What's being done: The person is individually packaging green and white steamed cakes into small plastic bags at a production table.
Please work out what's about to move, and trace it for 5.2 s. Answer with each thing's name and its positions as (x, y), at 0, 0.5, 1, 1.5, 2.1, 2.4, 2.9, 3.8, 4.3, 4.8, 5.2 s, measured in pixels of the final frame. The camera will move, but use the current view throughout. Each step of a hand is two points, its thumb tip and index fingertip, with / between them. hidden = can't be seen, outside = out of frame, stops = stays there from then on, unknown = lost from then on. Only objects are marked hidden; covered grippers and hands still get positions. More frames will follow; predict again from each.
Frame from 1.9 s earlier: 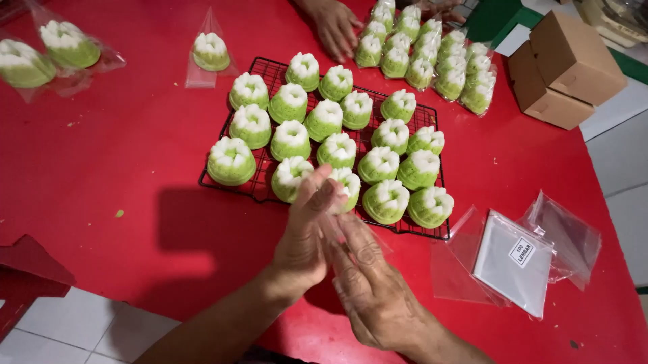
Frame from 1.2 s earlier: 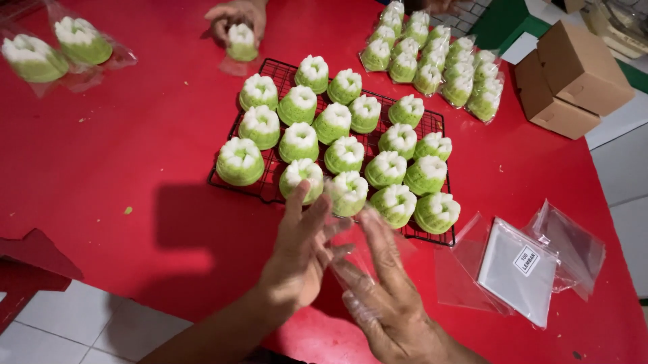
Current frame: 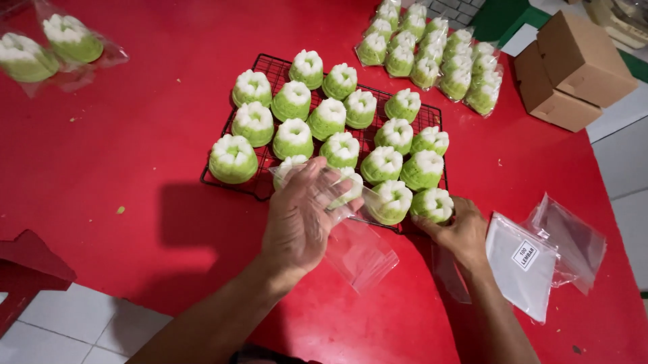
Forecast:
clear plastic bag: (342, 231) (344, 208) (350, 214) (343, 207) (361, 206) (348, 204) (334, 201) (335, 189) (365, 156) (390, 147) (393, 145)
green and white steamed cake: (432, 206) (475, 253) (418, 262) (451, 266) (425, 237) (399, 257) (419, 248) (420, 243) (421, 218) (430, 197) (425, 192)
left hand: (312, 164)/(323, 160) (305, 157)/(324, 141) (325, 186)/(329, 145) (301, 174)/(312, 136) (307, 163)/(331, 129) (305, 157)/(333, 128) (299, 150)/(329, 116) (295, 146)/(329, 112) (367, 174)/(375, 134) (411, 222)/(389, 163) (416, 219)/(401, 180)
right hand: (414, 221)/(444, 201) (470, 288)/(459, 251) (405, 289)/(414, 245) (469, 303)/(467, 266) (402, 268)/(436, 219) (376, 301)/(403, 224) (395, 283)/(415, 226) (382, 268)/(429, 213) (389, 238)/(451, 204) (420, 210)/(436, 179) (418, 219)/(437, 177)

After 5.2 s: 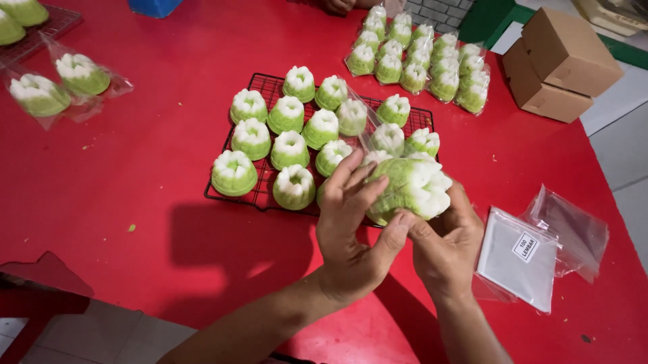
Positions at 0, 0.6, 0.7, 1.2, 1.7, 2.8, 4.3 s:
clear plastic bag: (379, 150) (379, 139) (380, 138) (383, 140) (372, 129) (366, 141) (370, 177)
green and white steamed cake: (410, 190) (407, 187) (403, 185) (402, 181) (409, 171) (418, 169) (432, 205)
left hand: (404, 216)/(386, 181) (372, 196)/(380, 183) (373, 191)/(376, 185) (371, 192)/(379, 187) (382, 185)/(385, 168) (363, 157)/(365, 156) (359, 150)/(359, 160)
right hand: (408, 217)/(425, 176) (387, 213)/(425, 171) (383, 210)/(420, 171) (377, 207)/(422, 171) (381, 200)/(424, 159) (393, 192)/(422, 157) (407, 222)/(426, 196)

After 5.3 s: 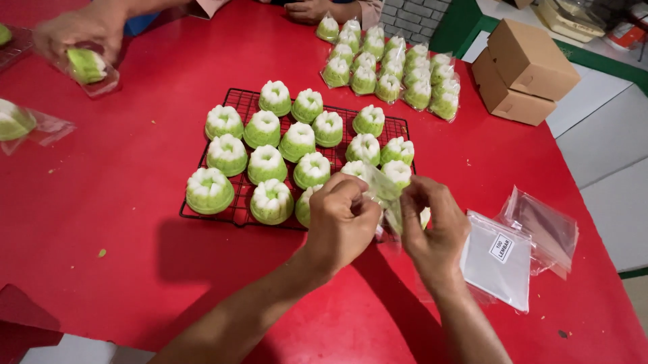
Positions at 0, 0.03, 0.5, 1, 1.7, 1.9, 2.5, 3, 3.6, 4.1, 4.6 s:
clear plastic bag: (383, 197) (383, 195) (370, 180) (380, 184) (391, 177) (390, 192) (397, 173) (394, 199) (412, 188) (428, 193) (428, 197)
left hand: (363, 200)/(361, 208) (363, 198)/(361, 208) (373, 203)/(368, 228) (378, 200)/(367, 200) (384, 188)/(383, 184) (379, 179)/(378, 191) (405, 200)/(396, 199) (399, 193)/(382, 213) (424, 210)/(402, 199) (409, 198)/(396, 194) (389, 181)/(376, 163)
right hand: (408, 193)/(411, 182) (405, 199)/(409, 188) (375, 235)/(388, 203) (396, 206)/(394, 188) (405, 207)/(403, 185) (403, 223)/(412, 205) (403, 205)/(402, 195) (404, 241)/(436, 204) (432, 203)/(425, 200) (450, 209)/(438, 210) (460, 214)/(459, 210)

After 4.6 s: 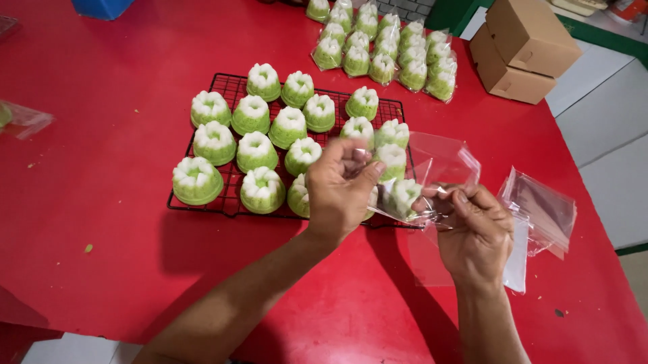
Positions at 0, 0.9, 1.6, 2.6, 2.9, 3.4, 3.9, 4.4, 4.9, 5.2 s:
clear plastic bag: (423, 180) (421, 193) (445, 187) (356, 219) (346, 203) (340, 192) (329, 187) (335, 187) (331, 180) (330, 174)
green and white steamed cake: (404, 200) (404, 200) (404, 200) (404, 200) (404, 200) (404, 200) (412, 197) (370, 231) (378, 216) (382, 229)
left hand: (382, 165)/(368, 145) (395, 177)/(379, 189) (387, 169)/(369, 150) (352, 169)/(341, 136) (326, 154)/(329, 135) (307, 141)/(316, 126) (294, 136)/(310, 118) (305, 144)/(320, 109) (300, 141)/(318, 106) (296, 139)/(318, 99)
right hand: (456, 197)/(455, 192) (460, 194)/(467, 179) (456, 203)/(444, 185) (357, 276)/(348, 267) (374, 264)/(368, 258) (410, 211)/(438, 175) (404, 202)/(419, 187) (389, 256)/(387, 219) (389, 241)/(403, 201) (403, 253)/(407, 210)

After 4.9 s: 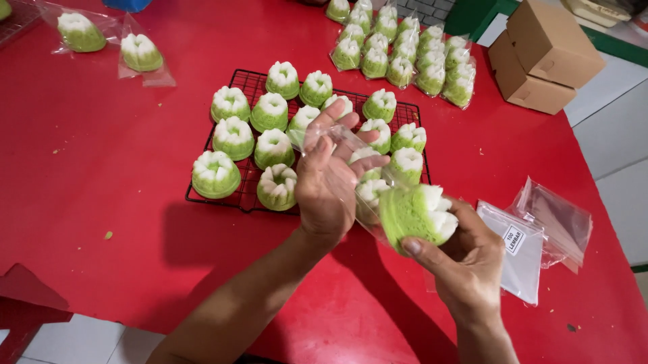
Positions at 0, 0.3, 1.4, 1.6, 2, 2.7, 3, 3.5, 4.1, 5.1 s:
clear plastic bag: (352, 180) (352, 174) (378, 134) (381, 140) (384, 137) (385, 129) (388, 132) (395, 139) (370, 153) (370, 143)
green and white steamed cake: (416, 217) (416, 231) (401, 182) (402, 178) (394, 175) (393, 165) (397, 166) (398, 169) (376, 180) (376, 179)
left hand: (325, 140)/(342, 106) (322, 138)/(343, 99) (390, 134)/(324, 110) (406, 207)/(367, 145) (385, 194)/(375, 151) (384, 183)/(388, 150) (383, 180)/(387, 150) (386, 176)/(388, 145) (329, 129)/(365, 116) (330, 130)/(338, 136)
right hand: (407, 244)/(422, 205) (421, 256)/(426, 214) (385, 207)/(412, 172) (389, 197)/(413, 168) (386, 200)/(406, 166) (384, 184)/(414, 158) (386, 182)/(424, 154) (385, 177)/(417, 154) (361, 209)/(401, 154) (359, 199)/(389, 167)

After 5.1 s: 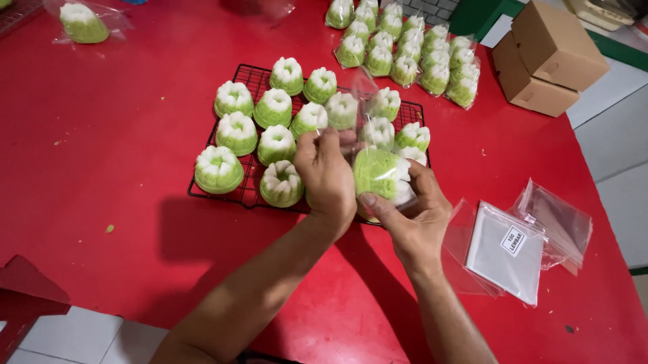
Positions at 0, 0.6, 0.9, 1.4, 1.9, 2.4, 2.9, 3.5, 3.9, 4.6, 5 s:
clear plastic bag: (375, 142) (385, 140) (386, 130) (391, 119) (395, 121) (392, 122) (389, 125) (393, 125) (389, 125) (386, 139) (353, 168)
green and white steamed cake: (383, 178) (385, 172) (392, 160) (389, 147) (397, 151) (395, 148) (391, 143) (394, 136) (388, 134) (385, 131) (344, 161)
left hand: (335, 128)/(343, 134) (367, 118)/(372, 123) (422, 215)/(363, 121) (388, 181)/(390, 142) (388, 179)/(378, 129) (379, 167)/(382, 139) (385, 175)/(388, 147) (379, 172)/(385, 143) (386, 178)/(392, 152) (406, 208)/(393, 168) (298, 109)/(323, 114)
right hand: (363, 198)/(394, 166) (368, 200)/(416, 141) (381, 186)/(410, 147) (377, 171)/(409, 145) (373, 171)/(413, 141) (374, 166)/(406, 141) (379, 160)/(409, 135) (380, 156)/(413, 133) (371, 151)/(410, 127) (377, 153)/(390, 135) (337, 195)/(367, 140)

